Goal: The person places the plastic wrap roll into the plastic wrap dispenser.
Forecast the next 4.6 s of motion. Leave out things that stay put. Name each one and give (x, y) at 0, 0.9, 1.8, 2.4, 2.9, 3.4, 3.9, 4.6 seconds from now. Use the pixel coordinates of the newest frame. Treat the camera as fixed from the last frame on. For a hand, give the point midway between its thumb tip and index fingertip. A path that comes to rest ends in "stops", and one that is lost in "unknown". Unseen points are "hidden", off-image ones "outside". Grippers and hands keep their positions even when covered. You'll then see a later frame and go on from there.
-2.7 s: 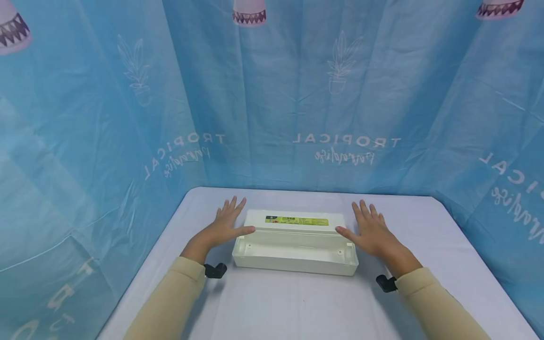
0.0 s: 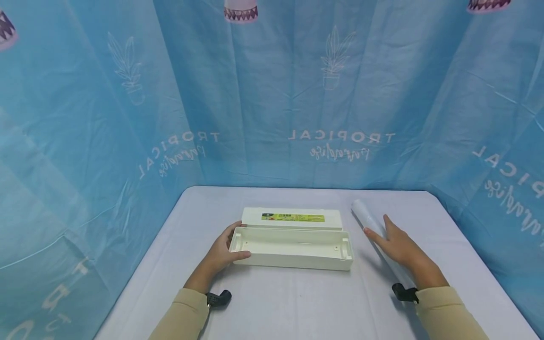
right hand: (369, 223) (371, 231) (373, 238) (373, 239) (372, 238) (372, 238) (372, 237) (369, 232)

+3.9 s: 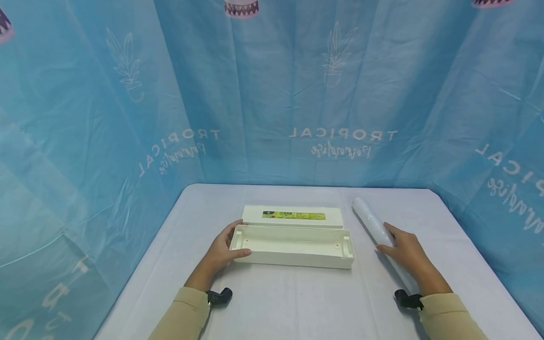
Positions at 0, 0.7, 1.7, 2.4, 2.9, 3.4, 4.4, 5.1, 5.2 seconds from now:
clear plastic wrap roll: (383, 241) (382, 236) (377, 233) (376, 229) (372, 227) (368, 227) (363, 227) stops
right hand: (374, 236) (371, 230) (366, 227) (364, 222) (359, 220) (356, 219) (350, 219) (346, 219) (346, 219)

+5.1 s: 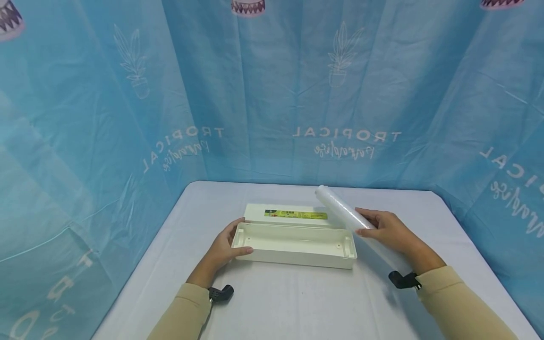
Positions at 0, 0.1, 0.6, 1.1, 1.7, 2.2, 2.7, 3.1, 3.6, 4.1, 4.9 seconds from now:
clear plastic wrap roll: (363, 227) (362, 226) (360, 226) (358, 226) (356, 225) (352, 225) (349, 227) (346, 227) (339, 225) (336, 225) (328, 227)
right hand: (349, 219) (348, 219) (347, 219) (344, 219) (342, 219) (338, 220) (333, 222) (330, 221) (323, 220) (320, 221) (311, 224)

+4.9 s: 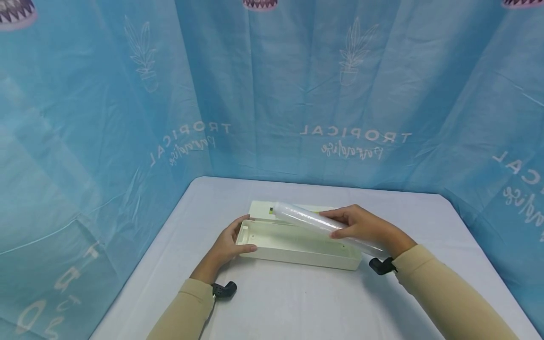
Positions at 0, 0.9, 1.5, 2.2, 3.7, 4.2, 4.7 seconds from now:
clear plastic wrap roll: (334, 228) (322, 230) (316, 230) (310, 231) (299, 238) stops
right hand: (318, 224) (308, 228) (302, 230) (297, 231) (286, 236) stops

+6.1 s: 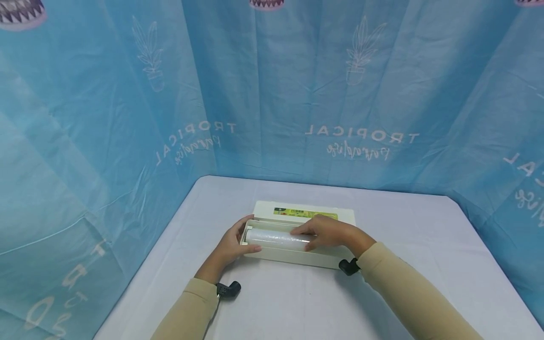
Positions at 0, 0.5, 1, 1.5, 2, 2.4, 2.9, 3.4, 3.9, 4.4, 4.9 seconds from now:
right hand: (291, 241) (295, 239) (300, 239) (310, 240) (321, 240) (327, 239) (337, 240) (348, 241) (351, 242) (346, 243) (345, 244)

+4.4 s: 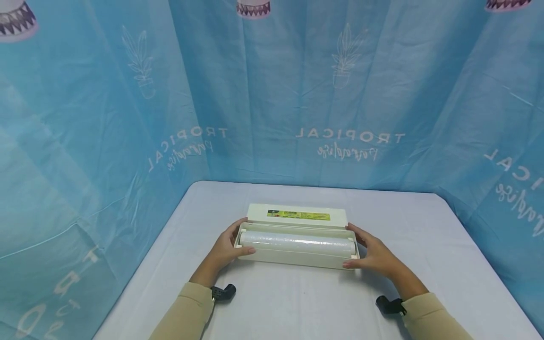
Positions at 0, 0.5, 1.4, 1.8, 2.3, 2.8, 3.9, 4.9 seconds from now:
left hand: (246, 232) (246, 232) (246, 232) (246, 232) (245, 230) (238, 213) (248, 205) (253, 213)

